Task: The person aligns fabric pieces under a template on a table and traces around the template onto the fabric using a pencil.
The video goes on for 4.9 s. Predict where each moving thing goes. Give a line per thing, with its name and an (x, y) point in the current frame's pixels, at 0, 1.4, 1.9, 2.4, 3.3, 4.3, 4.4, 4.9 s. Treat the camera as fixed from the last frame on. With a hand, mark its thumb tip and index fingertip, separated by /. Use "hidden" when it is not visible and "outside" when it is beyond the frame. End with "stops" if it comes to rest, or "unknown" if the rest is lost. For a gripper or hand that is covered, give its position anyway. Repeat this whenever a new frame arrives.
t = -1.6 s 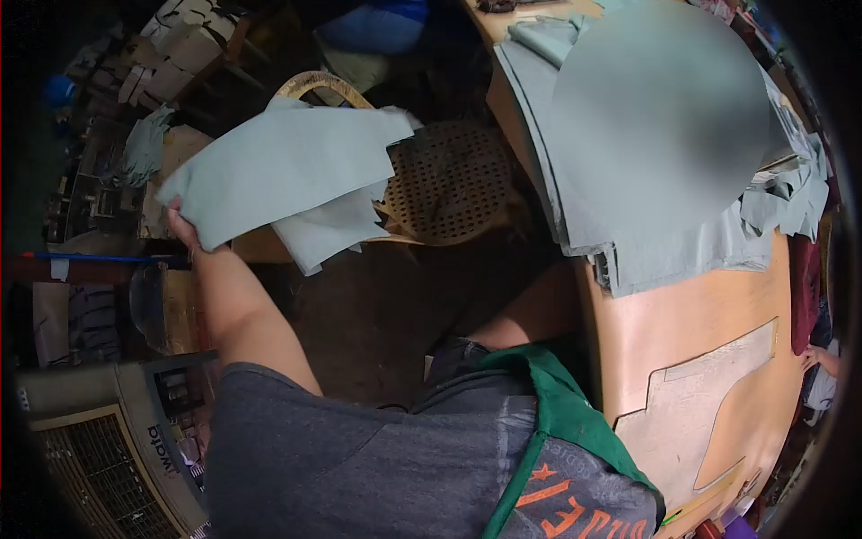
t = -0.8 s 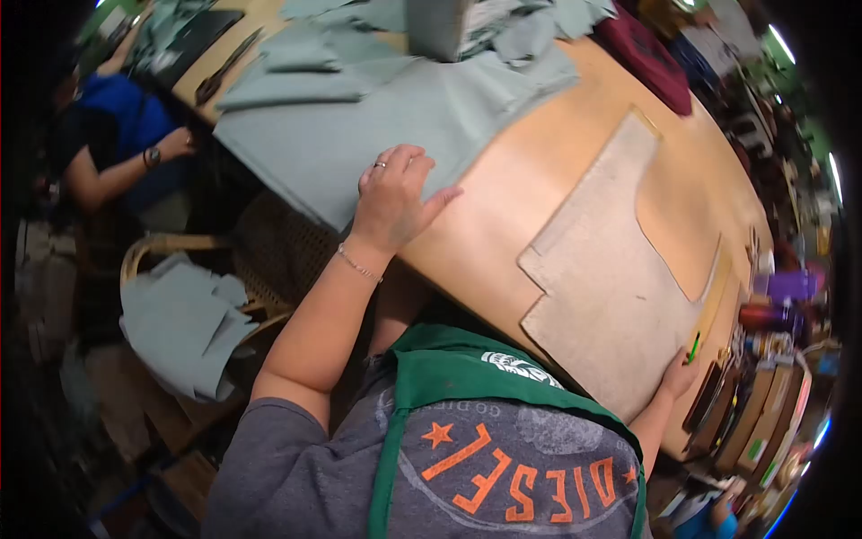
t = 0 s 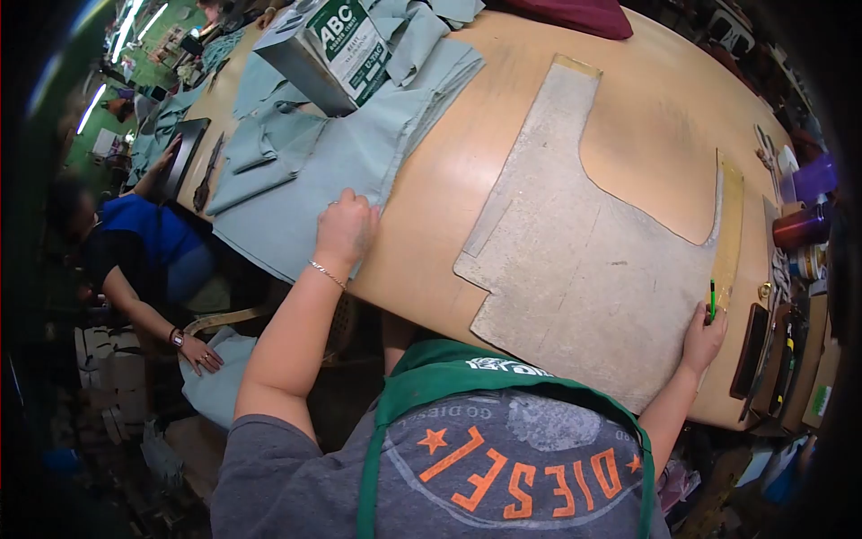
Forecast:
light blue fabric piece: (323, 182) (307, 186) (302, 196) (322, 182) (571, 270) (611, 311) (640, 270) (722, 39)
U-shaped cardboard template: (599, 276) (569, 260) stops
green pencil: (711, 300) (468, 218) (330, 118) (435, 70) (702, 352) (771, 397) (804, 372) hidden
left hand: (371, 210)/(359, 214) (338, 198)/(325, 204) (343, 232)/(336, 224) (285, 166)/(257, 164) (474, 280)/(447, 253) (448, 209)/(464, 202) (479, 116)/(501, 117) outside
right hand: (704, 304)/(710, 308) (470, 238)/(470, 233) (318, 139)/(335, 144) (413, 95)/(403, 94) (676, 362)/(683, 348) (754, 395)/(755, 377) (791, 363)/(786, 343) unknown

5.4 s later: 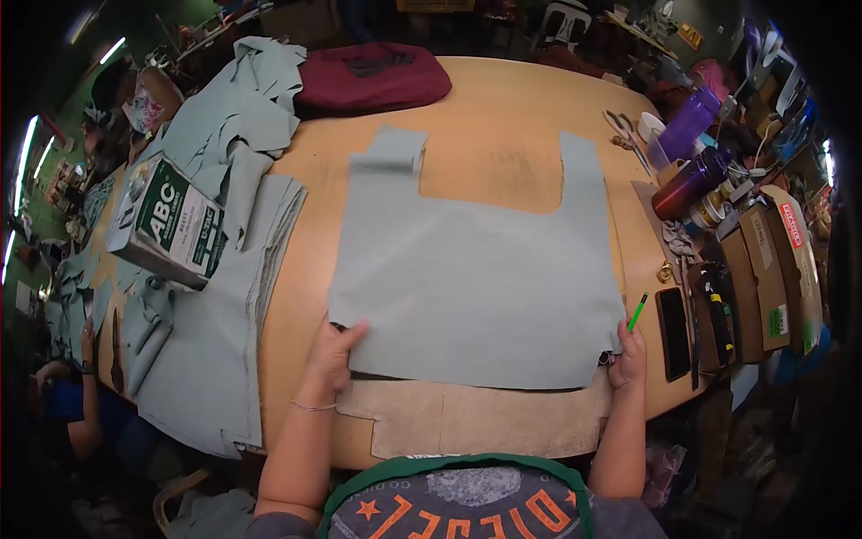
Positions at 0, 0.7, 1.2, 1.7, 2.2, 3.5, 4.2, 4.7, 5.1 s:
light blue fabric piece: (478, 290) (477, 350) (477, 350) (473, 299) (468, 253) stops
U-shaped cardboard template: (478, 415) (625, 306) (626, 322) (676, 310) (734, 307) (467, 367) (466, 347) stops
green pencil: (637, 313) (633, 361) (647, 313) (766, 311) (758, 324) (632, 328) (608, 298) stops
left hand: (363, 318)/(360, 296) (321, 404)/(279, 373) (413, 395)/(385, 346) unknown
right hand: (614, 324)/(617, 312) (615, 381)/(629, 372) (627, 327)/(626, 318) (738, 303)/(745, 294) (742, 295)/(748, 292) (612, 338)/(618, 328) (595, 313)/(609, 299) (598, 318)/(605, 295) (597, 314)/(604, 289)

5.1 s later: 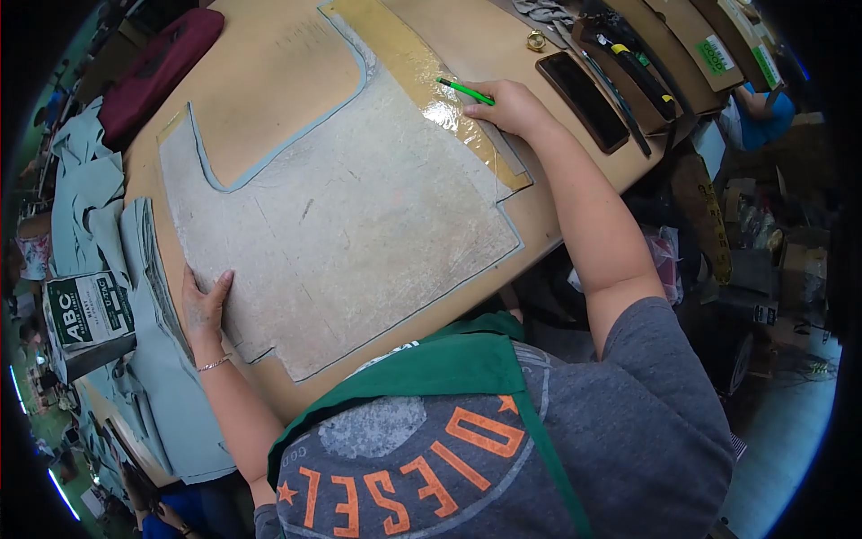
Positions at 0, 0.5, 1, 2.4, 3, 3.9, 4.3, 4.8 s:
green pencil: (466, 92) (468, 96) (455, 103) (466, 104) (474, 103) (479, 100) (477, 107) (472, 109)
left hand: (231, 273)/(195, 258) (232, 276)/(196, 258) (232, 284)/(196, 259) (229, 281)/(194, 265) (237, 282)/(201, 266) (232, 279)/(200, 275) stops
right hand: (465, 113)/(461, 85) (467, 116)/(465, 85) (467, 117)/(470, 87) (479, 138)/(466, 88) stops

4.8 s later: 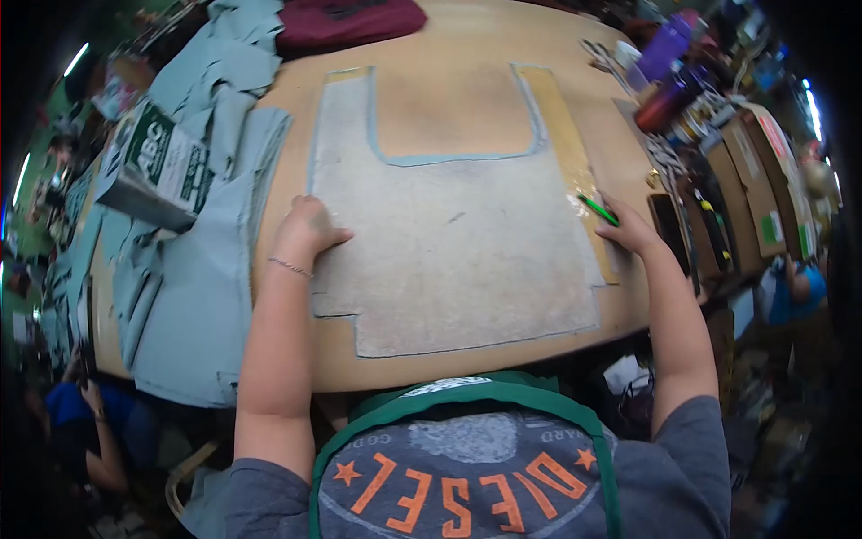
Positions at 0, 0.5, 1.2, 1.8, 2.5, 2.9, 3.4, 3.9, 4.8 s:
green pencil: (598, 210) (596, 210) (595, 210) (646, 284) (630, 278) (645, 281) (624, 308) (630, 324) (502, 354)
left hand: (347, 237)/(311, 211) (343, 239)/(314, 208) (503, 319)/(515, 292) (578, 315)/(595, 270) (588, 319)/(604, 264) unknown
right hand: (597, 233)/(602, 193) (595, 232)/(600, 193) (594, 233)/(600, 194) (636, 275)/(628, 278) (608, 278)/(612, 276) (627, 278)/(630, 278) (601, 296)/(608, 292) (603, 311)/(609, 310) (472, 357)/(477, 350)

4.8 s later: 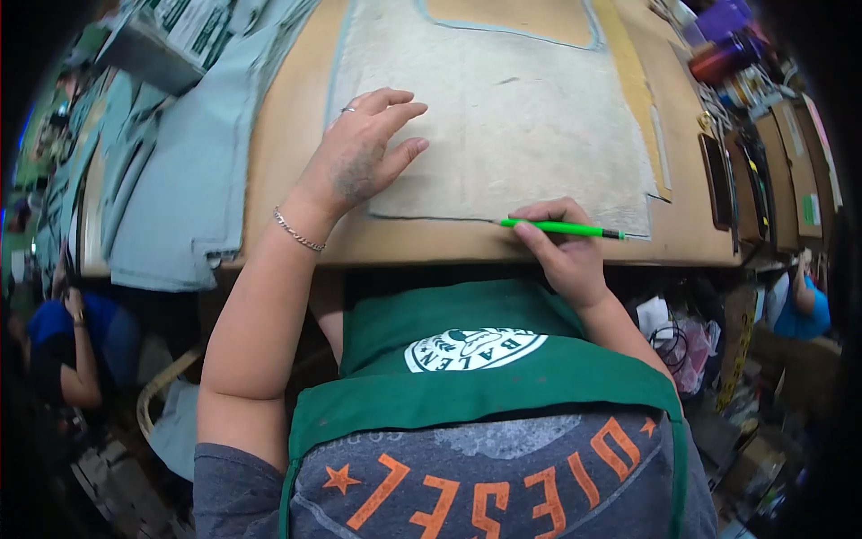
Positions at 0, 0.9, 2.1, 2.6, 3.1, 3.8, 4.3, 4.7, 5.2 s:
green pencil: (559, 228) (557, 217) (440, 205) (616, 219) (698, 230) (355, 118) (366, 136) (377, 138) (399, 135)
left hand: (420, 145)/(421, 112) (416, 197)/(405, 115) (417, 183)/(404, 118) (411, 186)/(403, 118) (456, 259)/(470, 214) (463, 228)/(448, 186) (335, 133)/(318, 95) unknown
right hand: (521, 227)/(527, 219) (516, 220)/(529, 219) (401, 214)/(409, 209) (588, 219)/(591, 217) (688, 221)/(684, 213) (330, 148)/(335, 142) (336, 157)/(343, 150) (343, 156)/(351, 152) (362, 154)/(371, 152)

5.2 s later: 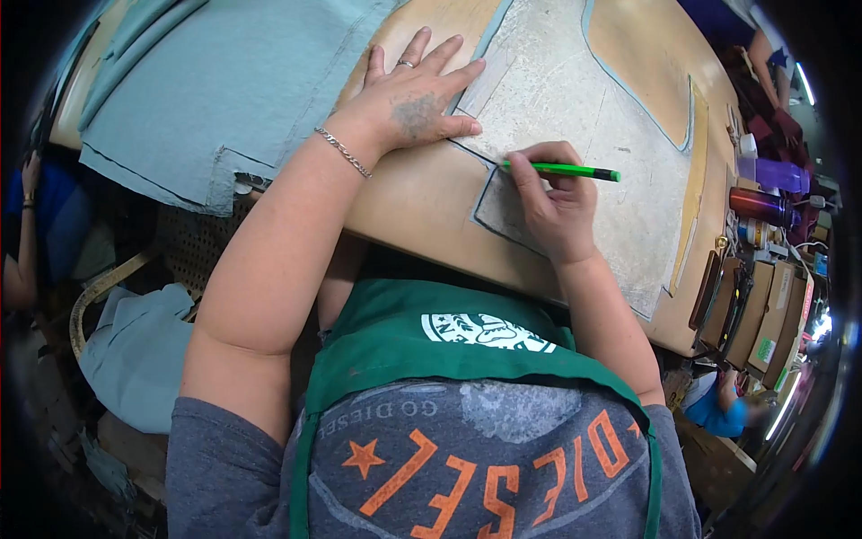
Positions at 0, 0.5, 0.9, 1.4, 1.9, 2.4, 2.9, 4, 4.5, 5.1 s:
green pencil: (560, 170) (556, 157) (542, 172) (578, 186) (650, 192) (503, 48) (473, 57) outside (473, 60) outside
right hand: (510, 161)/(518, 163) (508, 158)/(523, 162) (495, 182)/(509, 184) (540, 186)/(546, 191) (653, 181)/(645, 182) (473, 78)/(486, 78) (451, 91)/(460, 81) outside (447, 94)/(458, 86) outside

